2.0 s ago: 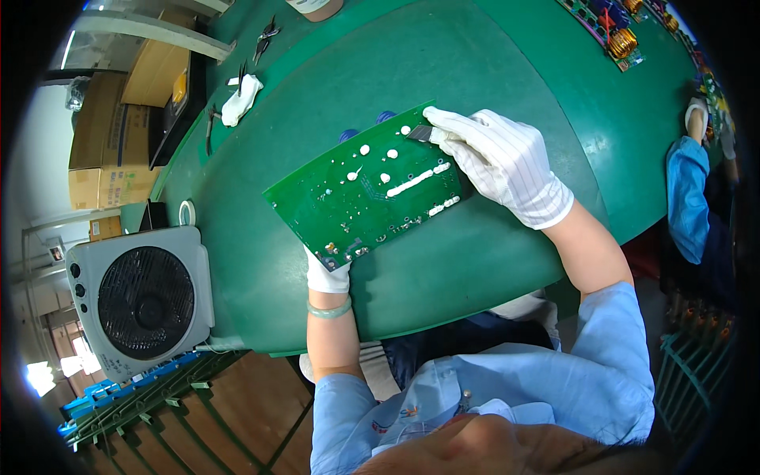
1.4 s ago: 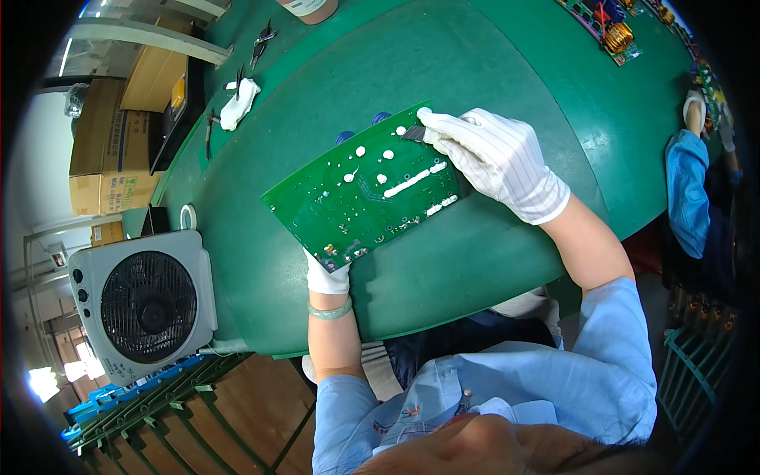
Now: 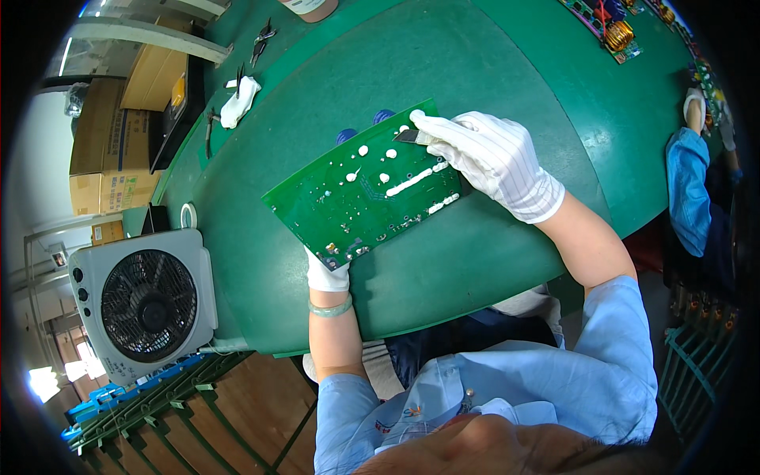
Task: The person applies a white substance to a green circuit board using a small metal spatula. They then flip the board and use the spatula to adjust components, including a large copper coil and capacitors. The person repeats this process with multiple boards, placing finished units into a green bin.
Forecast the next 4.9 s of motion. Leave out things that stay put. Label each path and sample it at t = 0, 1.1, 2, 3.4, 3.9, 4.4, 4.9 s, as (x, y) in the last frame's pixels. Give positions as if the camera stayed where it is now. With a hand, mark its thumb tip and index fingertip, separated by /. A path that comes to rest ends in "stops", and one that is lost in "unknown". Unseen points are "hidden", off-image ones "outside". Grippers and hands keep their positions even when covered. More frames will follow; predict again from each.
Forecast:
small metal spatula blade with pale handle: (417, 137) (415, 138) (415, 139) (416, 135) (463, 99) (479, 117) (491, 100)
right hand: (439, 148)/(424, 119) (444, 147)/(424, 121) (437, 148)/(423, 122) (439, 148)/(423, 122) (460, 112)/(460, 99) (456, 134)/(488, 136) (477, 69)/(459, 97)

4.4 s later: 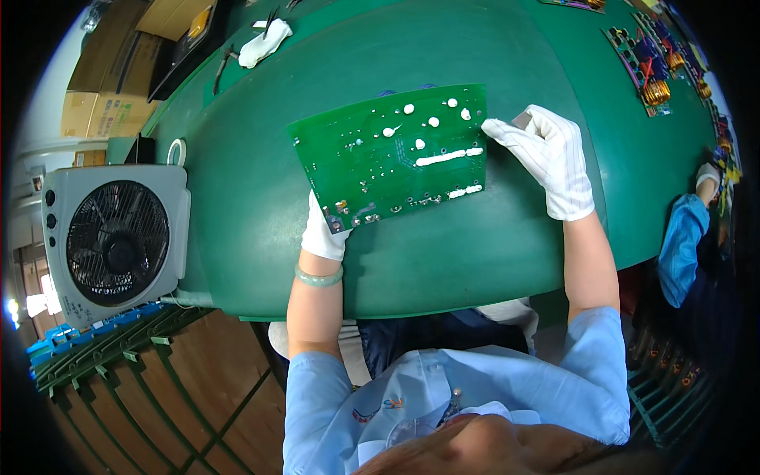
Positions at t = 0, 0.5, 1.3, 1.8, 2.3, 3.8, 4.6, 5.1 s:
green circuit board with copper coil and capacitors: hidden (403, 152) (223, 157) (217, 167) (213, 188) (257, 201) (269, 213) (277, 233)
small metal spatula blade with pale handle: (521, 121) (534, 110) (558, 103) (446, 122) (444, 243) (393, 256) (378, 223) (367, 201)
right hand: (495, 130)/(525, 142) (533, 77)/(500, 97) (545, 72)/(532, 61) (421, 102)/(407, 101) (429, 242)/(423, 213) (390, 272)/(383, 236) (643, 305)/(648, 278) (334, 213)/(333, 191)

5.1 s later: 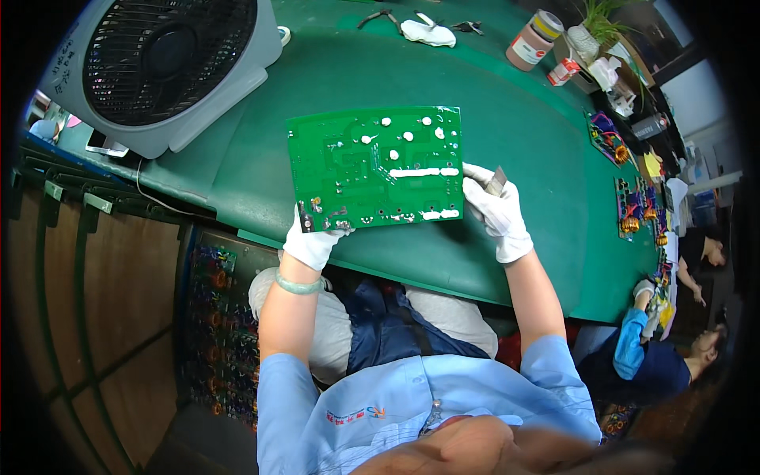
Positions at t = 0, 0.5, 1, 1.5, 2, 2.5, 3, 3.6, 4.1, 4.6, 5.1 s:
small metal spatula blade with pale handle: (493, 188) (483, 194) (482, 197) (483, 199) (483, 199) (481, 198) (483, 198) (484, 191) (483, 191) (484, 191) (486, 198)
left hand: (328, 180)/(347, 165) (352, 210)/(348, 177) (346, 215)/(341, 183) (337, 217)/(330, 186) (331, 218)/(323, 188) (329, 214)/(321, 183) (328, 213)/(319, 182) (329, 217)/(320, 186) (331, 203)/(329, 177) stops
right hand: (464, 181)/(457, 167) (450, 189)/(440, 179) (450, 190)/(441, 177) (451, 194)/(443, 180) (450, 195)/(442, 183) (448, 196)/(439, 184) (449, 195)/(439, 182) (450, 191)/(442, 180) (452, 188)/(443, 179) (451, 189)/(442, 180) (450, 198)/(440, 190)

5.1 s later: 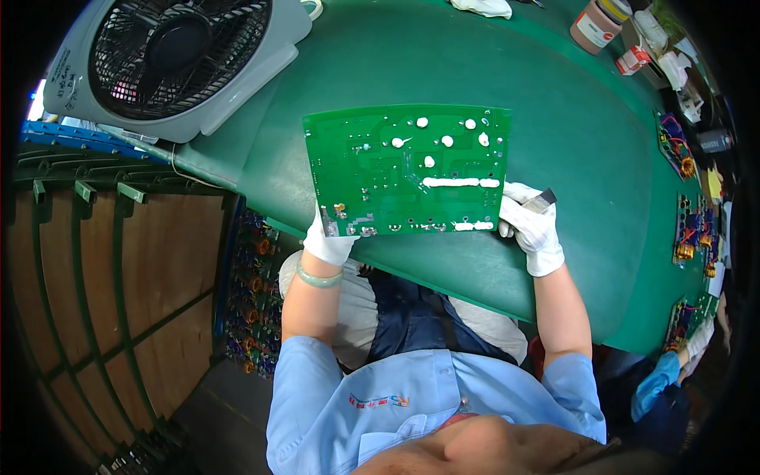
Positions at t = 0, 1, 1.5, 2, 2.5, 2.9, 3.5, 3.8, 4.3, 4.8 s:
green circuit board with copper coil and capacitors: (407, 169) (399, 173) (402, 175) (410, 181) (417, 173) (416, 173) (418, 170) stops
small metal spatula blade with pale handle: (537, 204) (530, 210) (530, 199) (529, 191) (530, 182) stops
left hand: (366, 187)/(367, 162) (354, 196)/(357, 172) (356, 197)/(360, 174) (370, 187)/(377, 166) (373, 186)/(380, 165) (371, 188)/(380, 169) (372, 188)/(381, 170) (371, 185)/(377, 165) stops
right hand: (496, 200)/(486, 187) (492, 220)/(479, 203) (499, 204)/(490, 199) (503, 195)/(500, 195) (505, 188)/(500, 185) (505, 188)/(500, 183) stops

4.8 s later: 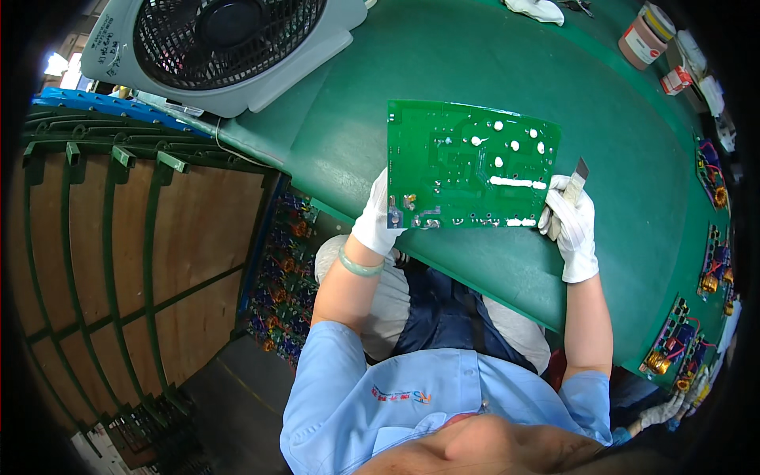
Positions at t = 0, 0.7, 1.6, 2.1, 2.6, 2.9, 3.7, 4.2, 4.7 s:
green circuit board with copper coil and capacitors: (470, 165) (457, 150) (465, 165) (465, 165) (465, 165) (465, 165) (302, 197) (339, 248) (347, 238)
small metal spatula blade with pale handle: (572, 189) (590, 174) (588, 173) (580, 165) (577, 165) (573, 157) (597, 160) (607, 158) (610, 165)
left hand: (414, 171)/(425, 157) (404, 159)/(416, 153) (396, 144)/(408, 152) (350, 131)/(388, 145) (319, 198)/(325, 187) (441, 210)/(411, 173) (328, 242)/(304, 239) (357, 249)/(349, 259) (363, 246)/(355, 252)
right hand: (549, 189)/(544, 184) (573, 166)/(562, 151) (571, 166)/(557, 155) (562, 160)/(550, 146) (560, 162)/(545, 149) (553, 159)/(541, 146) (574, 149)/(570, 130) (584, 154)/(584, 136) (585, 158)/(590, 143)

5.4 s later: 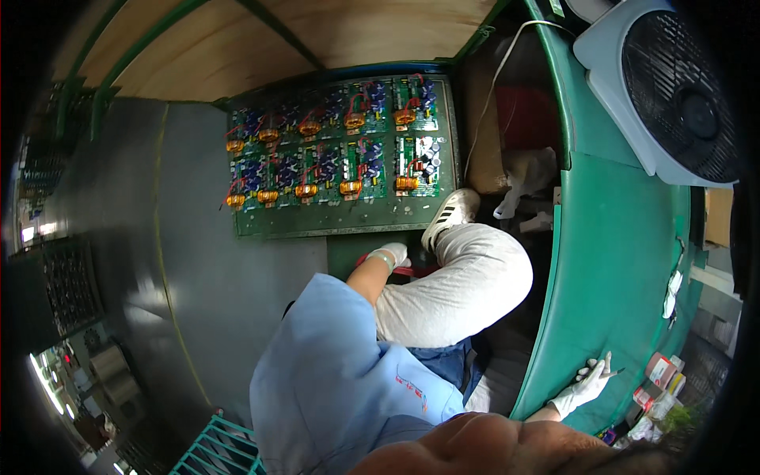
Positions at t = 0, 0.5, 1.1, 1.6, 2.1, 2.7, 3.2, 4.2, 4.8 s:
small metal spatula blade with pale handle: (607, 376) (602, 361) (599, 359) (600, 356) (600, 356) (584, 399) (568, 432) (580, 402) (587, 380)
green circuit board with copper coil and capacitors: outside outside outside outside outside outside outside (548, 459) (593, 369)
left hand: (408, 265)/(403, 259) (405, 252)/(402, 250) (402, 251)/(400, 247) (400, 252)/(398, 247) (403, 254)/(398, 248) (400, 237)/(398, 237) (591, 264)/(598, 245) (450, 288)/(455, 276) (355, 275)/(347, 271)
right hand: (605, 361)/(611, 353) (599, 349)/(607, 340) (597, 347)/(608, 339) (597, 345)/(606, 337) (597, 346)/(607, 338) (593, 350)/(603, 342) (566, 431)/(577, 427) (533, 465)/(554, 459) (587, 387)/(612, 368)

